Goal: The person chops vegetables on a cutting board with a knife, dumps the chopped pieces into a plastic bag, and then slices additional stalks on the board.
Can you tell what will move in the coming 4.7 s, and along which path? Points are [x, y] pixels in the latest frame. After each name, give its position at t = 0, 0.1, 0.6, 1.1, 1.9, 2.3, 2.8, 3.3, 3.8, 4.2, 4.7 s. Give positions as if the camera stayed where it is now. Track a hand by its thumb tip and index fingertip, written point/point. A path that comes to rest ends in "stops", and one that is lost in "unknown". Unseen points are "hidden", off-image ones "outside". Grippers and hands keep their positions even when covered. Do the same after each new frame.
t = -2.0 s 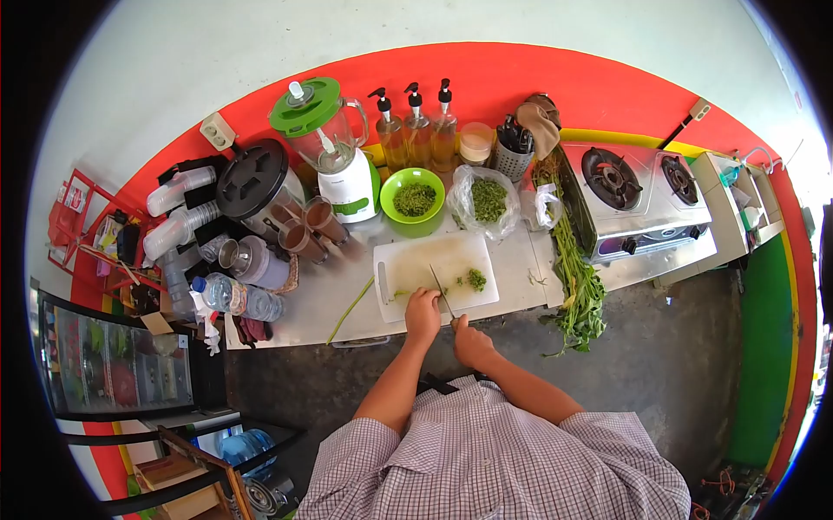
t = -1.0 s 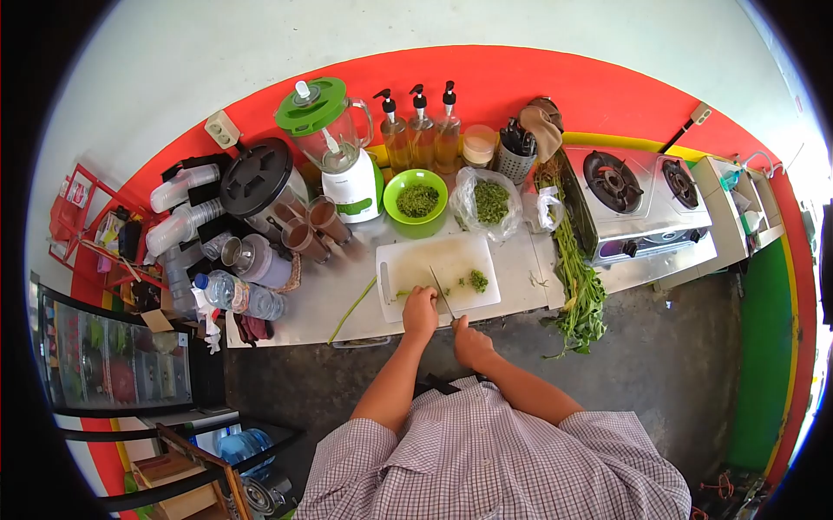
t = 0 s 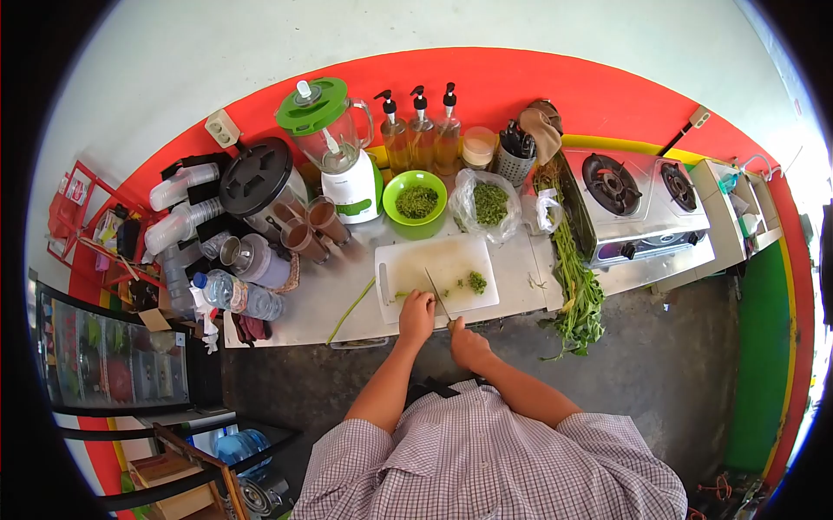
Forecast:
kitchen knife with wooden handle: [440, 299] [439, 295] [438, 299] [436, 298] [451, 300] [472, 292] [460, 294] [448, 296] stops
bunch of short green stems: [415, 295] [416, 294] [416, 294] [416, 295] [396, 296] [404, 294] [436, 294] [433, 295] [431, 296] [434, 295] [439, 296]
left hand: [432, 303]/[432, 301] [432, 303]/[433, 302] [432, 304]/[432, 302] [431, 305]/[431, 300] [393, 303]/[389, 297] [404, 296]/[401, 293] [441, 294]/[440, 291] [434, 298]/[435, 295] [433, 301]/[435, 294] [434, 301]/[437, 293] [442, 301]/[442, 297]
right hand: [456, 345]/[463, 325] [457, 340]/[465, 317] [454, 345]/[462, 323] [456, 341]/[462, 319] [462, 346]/[474, 326] [477, 339]/[489, 320] [471, 342]/[481, 321] [459, 343]/[470, 321] stops

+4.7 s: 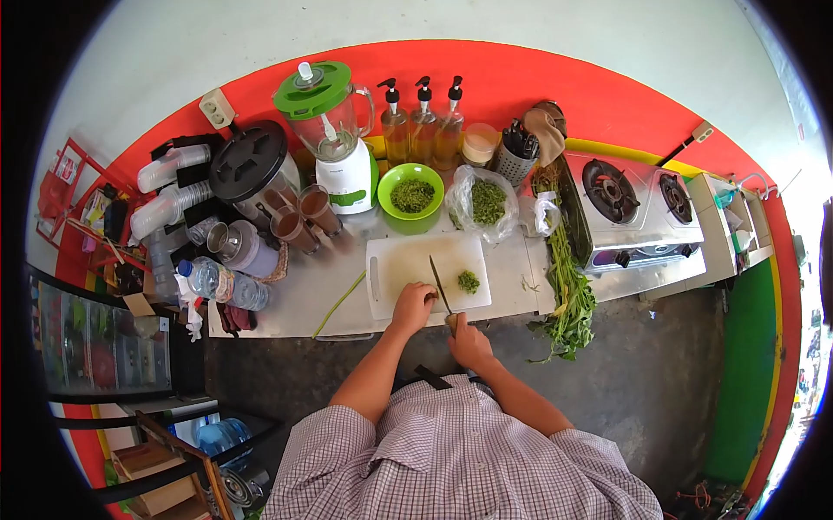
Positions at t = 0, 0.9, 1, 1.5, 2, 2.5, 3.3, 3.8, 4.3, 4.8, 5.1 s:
left hand: [434, 299]/[434, 295] [434, 301]/[434, 296] [432, 301]/[433, 295] [430, 298]/[430, 295] [428, 295]/[429, 293] [428, 299]/[430, 297] [426, 299]/[428, 296] [425, 298]/[427, 295] [426, 299]/[424, 292] [424, 298]/[425, 294] [415, 297]/[412, 295]

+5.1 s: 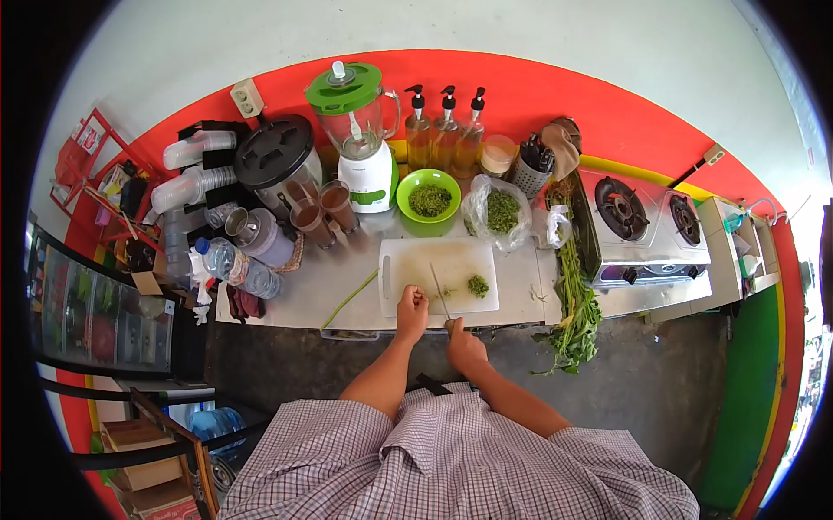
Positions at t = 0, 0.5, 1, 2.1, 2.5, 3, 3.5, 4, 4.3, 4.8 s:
kitchen knife with wooden handle: [441, 294] [467, 292] [452, 288] [455, 291] [465, 298] [486, 303] [479, 270] [448, 236] [455, 220] [445, 204]
white plastic cutting board: [439, 276] [439, 276] [439, 276] [439, 276] [439, 276] [429, 288] [407, 274] [400, 233] [407, 223] [407, 228]
pile of chopped green stems: [478, 286] [478, 286] [478, 286] [478, 286] [478, 286] [472, 292] [455, 269] [442, 206] [445, 196] [436, 199]
left hand: [425, 298]/[423, 295] [424, 301]/[424, 299] [437, 309]/[448, 288] [380, 302]/[376, 278] [385, 294]/[376, 290] [378, 311]/[386, 304] [356, 307]/[364, 288] [378, 287]/[380, 261] [396, 281]/[393, 257] [402, 283]/[395, 262]
right hand: [454, 343]/[462, 322] [473, 337]/[481, 321] [464, 335]/[472, 322] [456, 330]/[469, 328] [466, 334]/[478, 331] [478, 335]/[490, 336] [474, 310]/[488, 305] [481, 259]/[486, 250] [491, 232]/[494, 223] [479, 208]/[479, 203]

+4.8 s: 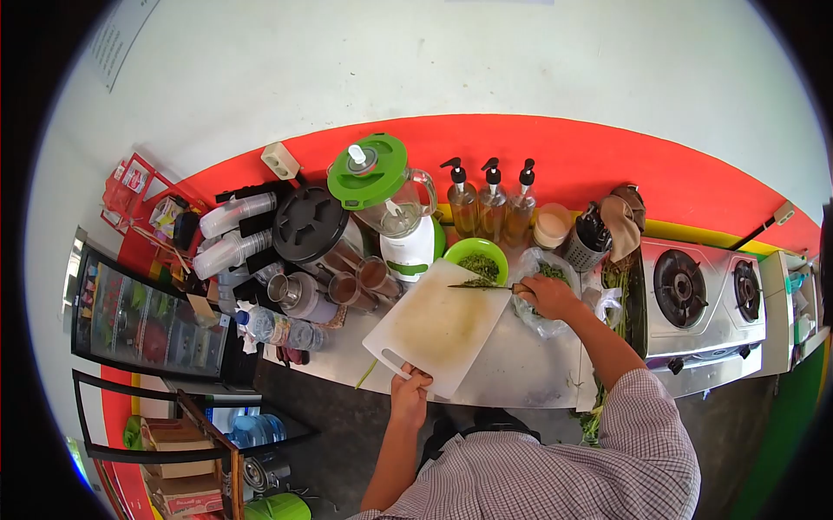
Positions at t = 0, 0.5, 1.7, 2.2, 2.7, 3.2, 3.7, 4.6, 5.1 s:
kitchen knife with wooden handle: [487, 287] [485, 279] [489, 308] [505, 276] [493, 272] [505, 328] [522, 347] [508, 360] [482, 381]
white plastic cutting board: [437, 326] [442, 323] [442, 321] [437, 324] [429, 328] [442, 361] [465, 364] [468, 358] [468, 358]
long green vegetable stalk: [366, 373] [366, 373] [366, 373] [366, 373] [366, 373] [366, 373] [366, 373] [368, 358] [378, 360]
left hand: [427, 380]/[424, 355] [435, 375]/[432, 352] [428, 370]/[428, 345] [422, 375]/[422, 349] [407, 378]/[411, 350] [388, 385]/[406, 365] [413, 376]/[423, 364] [398, 368]/[394, 352] [384, 367]/[382, 363]
right hand: [522, 296]/[524, 287] [520, 298]/[524, 292] [527, 317]/[524, 305] [525, 290]/[525, 280] [518, 296]/[523, 289] [508, 372]/[519, 361] [518, 387]/[534, 379] [509, 398]/[522, 390] [482, 418]/[495, 410]

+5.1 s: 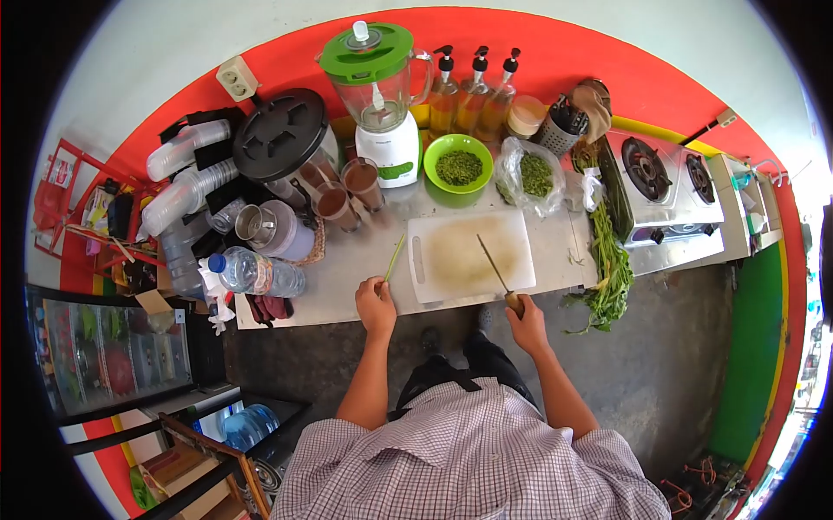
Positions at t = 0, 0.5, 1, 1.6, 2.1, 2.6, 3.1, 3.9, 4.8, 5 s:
kitchen knife with wooden handle: [497, 270] [481, 269] [482, 273] [476, 276] [471, 275] [467, 272] [509, 257] [466, 264] [512, 258] [508, 260]
long green vegetable stalk: [389, 269] [480, 274] [481, 273] [471, 276] [472, 276] [471, 276] [435, 284] [451, 281] [537, 259] [535, 262]
left hand: [386, 285]/[383, 282] [461, 279]/[461, 275] [460, 280]/[459, 273] [443, 297]/[439, 289] [442, 295]/[439, 290] [435, 295]/[433, 291] [423, 290]/[421, 286] [443, 283]/[438, 275] [510, 267]/[506, 255] [508, 266]/[503, 255]
right hand: [509, 309]/[518, 298] [490, 305]/[504, 300] [493, 307]/[506, 302] [490, 310]/[503, 303] [487, 309]/[500, 302] [481, 307]/[495, 301] [505, 290]/[517, 292] [479, 302]/[493, 297] [525, 298]/[526, 299] [524, 299]/[524, 299]

